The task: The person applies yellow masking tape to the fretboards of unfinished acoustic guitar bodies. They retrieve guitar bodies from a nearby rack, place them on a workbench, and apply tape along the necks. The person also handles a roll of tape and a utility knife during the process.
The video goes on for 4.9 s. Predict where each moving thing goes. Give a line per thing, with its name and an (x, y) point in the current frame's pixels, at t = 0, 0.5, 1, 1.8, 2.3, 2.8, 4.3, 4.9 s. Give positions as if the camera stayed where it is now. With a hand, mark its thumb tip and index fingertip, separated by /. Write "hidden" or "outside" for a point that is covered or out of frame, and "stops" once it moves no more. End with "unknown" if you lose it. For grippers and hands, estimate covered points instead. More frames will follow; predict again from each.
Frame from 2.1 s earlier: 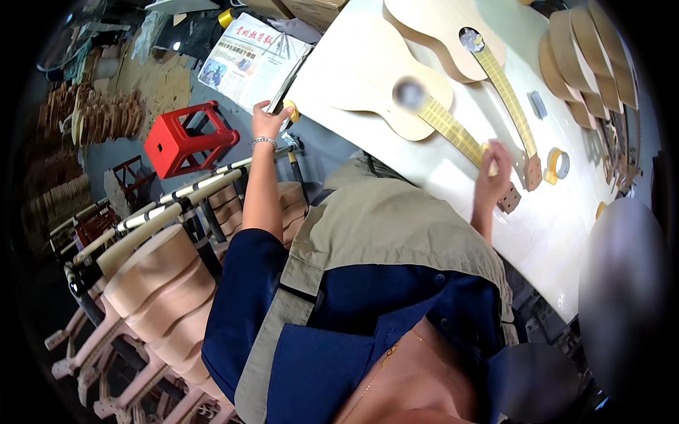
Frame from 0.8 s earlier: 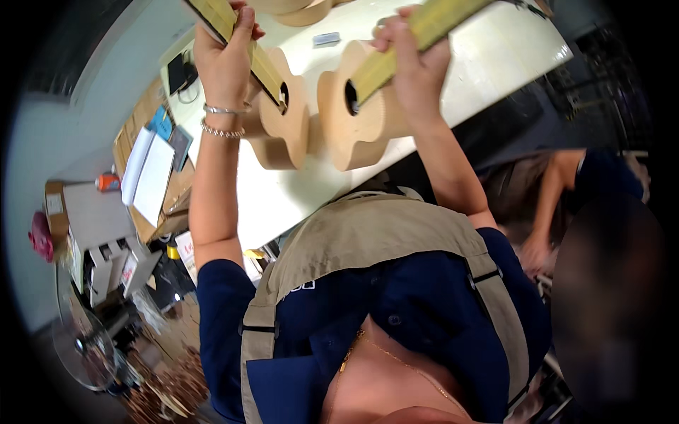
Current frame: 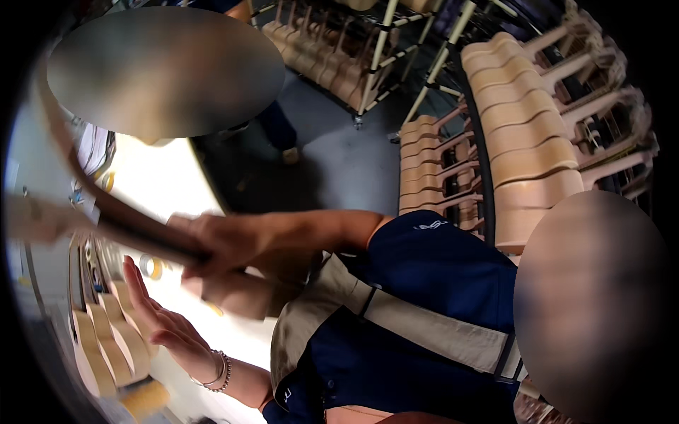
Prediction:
unfinished guitar with taped fretboard: (265, 267) (426, 39) (468, 34) (484, 43) (480, 36) (498, 50) hidden hidden
unfinished guitar with taped fretboard: (231, 291) (404, 21) (456, 11) (459, 18) (469, 13) (490, 27) hidden hidden
left hand: (148, 342)/(124, 269) (231, 151)/(242, 127) (324, 44)/(327, 50) (380, 24)/(379, 24) (443, 7)/(442, 15) (470, 36)/(468, 24) (215, 217)/(205, 229) (100, 274)/(107, 274)
right hand: (190, 282)/(170, 240) outside outside/(505, 2) (518, 2)/(526, 9) (517, 3)/(532, 13) (524, 27)/(549, 35) (268, 154)/(261, 151) (106, 224)/(97, 224)

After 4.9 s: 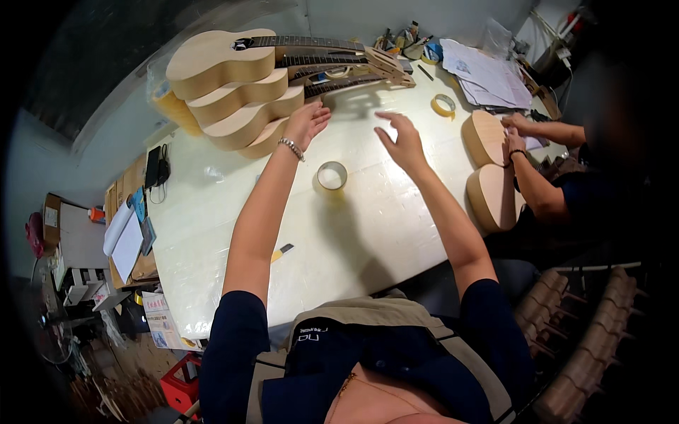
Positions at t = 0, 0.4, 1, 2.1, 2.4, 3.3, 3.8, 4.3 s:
unfinished wooden guitar: (253, 90) (257, 93) (190, 264) (213, 293) stops
unfinished wooden guitar: (244, 48) (242, 51) (190, 185) (194, 224) stops
roll of yellow masking tape: (331, 178) (331, 178) (331, 178) (323, 230) (314, 268) (356, 267) (354, 267) (351, 261)
left hand: (317, 102)/(320, 104) (311, 63)/(312, 59) (242, 254)/(244, 249) (282, 268)/(287, 254) (295, 275)/(296, 273) (213, 287)/(191, 275) (296, 304)/(281, 277) (275, 249)/(269, 245)
right hand: (378, 131)/(379, 114) (370, 70)/(362, 46) (329, 210)/(316, 187) (313, 242)/(325, 211) (325, 272)/(327, 249) (336, 269)/(369, 246) (334, 266)/(365, 246) (328, 257)/(341, 237)

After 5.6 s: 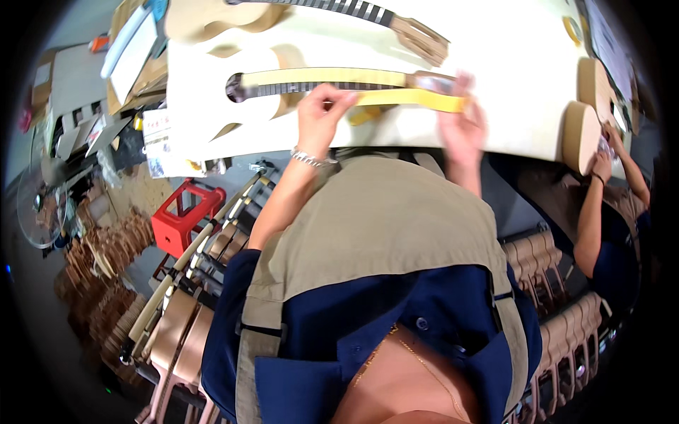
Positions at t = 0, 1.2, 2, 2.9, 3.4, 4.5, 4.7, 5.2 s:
roll of yellow masking tape: (440, 93) (459, 94) (455, 94) (436, 54) (472, 62) (467, 66) stops
yellow-handled utility knife: (366, 114) (366, 114) (393, 95) (323, 42) (323, 42) (323, 42) (323, 42) (386, 29)
left hand: (353, 96)/(346, 98) (320, 112)/(289, 76) (397, 96)/(386, 74) (392, 51)/(390, 39) outside (376, 74)/(386, 52) (340, 55)/(338, 47) (388, 37)/(385, 15)
right hand: (472, 101)/(468, 77) (431, 84)/(480, 72) (425, 84)/(461, 66) (414, 47)/(437, 35) (442, 52)/(489, 39) (442, 48)/(486, 56) (441, 47)/(484, 56) (440, 46)/(444, 49)

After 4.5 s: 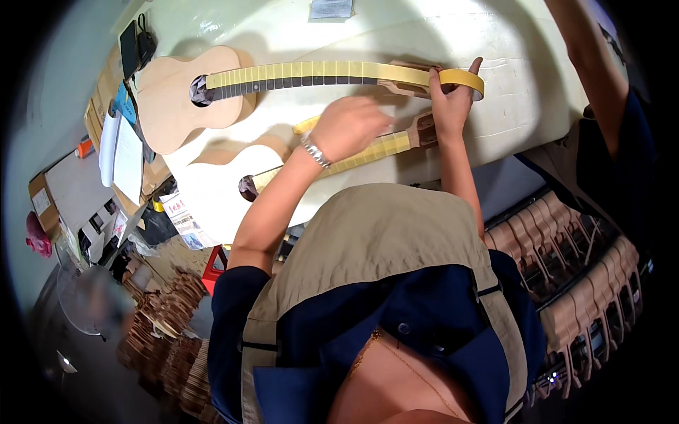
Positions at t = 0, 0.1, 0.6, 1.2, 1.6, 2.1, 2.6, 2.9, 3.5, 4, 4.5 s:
roll of yellow masking tape: (460, 84) (459, 84) (457, 83) (459, 111) (429, 93) (450, 76) (447, 87) (445, 84) stops
yellow-handled utility knife: (307, 125) (307, 125) (371, 84) (365, 92) (356, 102) (345, 114) (345, 114) (345, 114) (347, 112) (348, 111) (365, 84)
left hand: (375, 127)/(377, 101) (332, 115)/(328, 109) (375, 87)/(363, 60) (364, 97)/(362, 67) (375, 90)/(371, 84) (211, 86)/(206, 86) (216, 85)/(203, 83) (239, 105)/(213, 79) (374, 117)/(376, 108) (348, 116)/(344, 105) (373, 96)/(359, 60)
right hand: (431, 73)/(477, 63) (430, 72)/(474, 63) (428, 72)/(433, 70) (408, 109)/(418, 96) (411, 96)/(437, 62) (427, 69)/(453, 47) (418, 77)/(472, 61) (413, 73)/(472, 61) (415, 72)/(451, 56) (407, 72)/(437, 52) (407, 72)/(426, 53)

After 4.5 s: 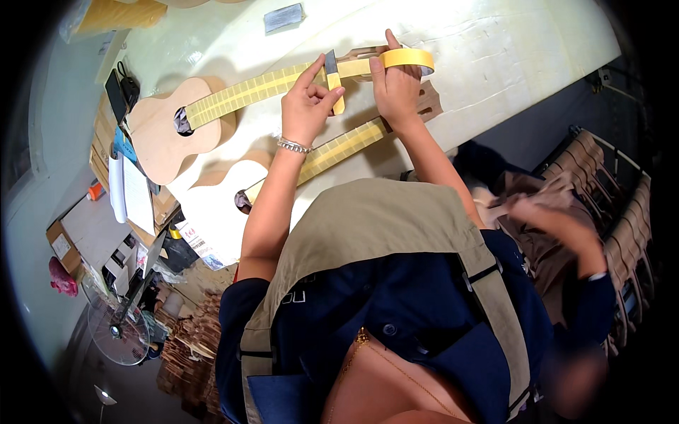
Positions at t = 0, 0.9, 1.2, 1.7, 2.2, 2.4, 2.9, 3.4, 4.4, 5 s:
roll of yellow masking tape: (408, 61) (404, 13) stops
yellow-handled utility knife: (334, 82) (328, 116) stops
small gray sanding block: (283, 17) (285, 18) (206, 92) (204, 123) (243, 64) (248, 63) (246, 61) (210, 89) (244, 65) (245, 65)
left hand: (343, 91)/(323, 59) (252, 80)/(223, 55) (178, 118)/(156, 111) (179, 117)/(158, 110) (201, 108)/(201, 110) (202, 108)/(201, 109) (201, 90)/(200, 95) (175, 118)/(176, 115) (202, 90)/(201, 93) (196, 90)/(200, 88)
right hand: (370, 60)/(387, 36) (297, 23)/(292, 12) (223, 91)/(210, 86) (218, 121)/(209, 118) (255, 59)/(246, 55) (260, 61)/(253, 56) (257, 58)/(253, 53) (224, 85)/(212, 85) (261, 61)/(249, 56) (257, 61)/(248, 56)

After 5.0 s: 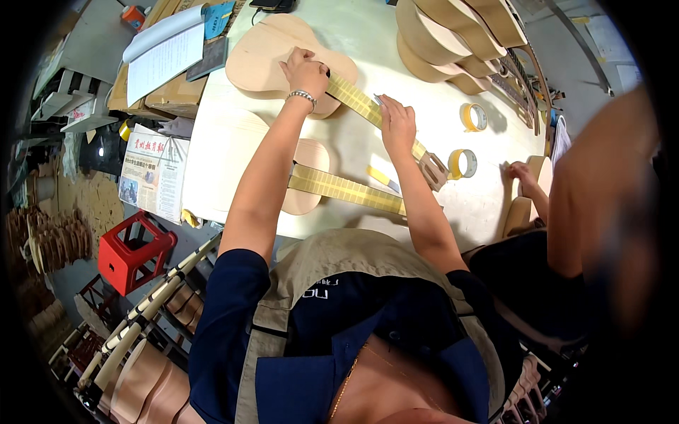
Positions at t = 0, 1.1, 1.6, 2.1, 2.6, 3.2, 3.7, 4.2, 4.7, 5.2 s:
unfinished wooden guitar: (302, 178) (302, 178) (302, 178) (302, 178) (302, 178) (302, 178) (309, 184) (500, 266) (437, 272) (428, 334)
unfinished wooden guitar: (334, 85) (334, 85) (334, 85) (334, 85) (334, 85) (334, 85) (313, 76) (311, 103) (419, 225) (417, 310)
small gray sanding block: (380, 102) (291, 187) (330, 178) (366, 170) (412, 93) (399, 91) (399, 91) (399, 91) hidden hidden
scrap of yellow tape: hidden (264, 137) (267, 136) (217, 182) (187, 216) hidden hidden hidden hidden hidden
left hand: (323, 68)/(323, 70) (262, 141)/(262, 136) (261, 143)/(264, 139) (292, 166)/(289, 168) (185, 214)/(186, 216) (178, 207)/(167, 216) (370, 125)/(367, 110) (352, 16)/outside (477, 178)/(499, 105) (490, 332)/(524, 304)
right hand: (383, 107)/(382, 98) (308, 194)/(298, 185) (300, 178)/(294, 171) (371, 174)/(366, 164) (411, 98)/(418, 84) (391, 208)/(390, 199) (356, 186)/(344, 178) (514, 221)/(518, 216) (493, 206)/(498, 175) (440, 282)/(502, 251)

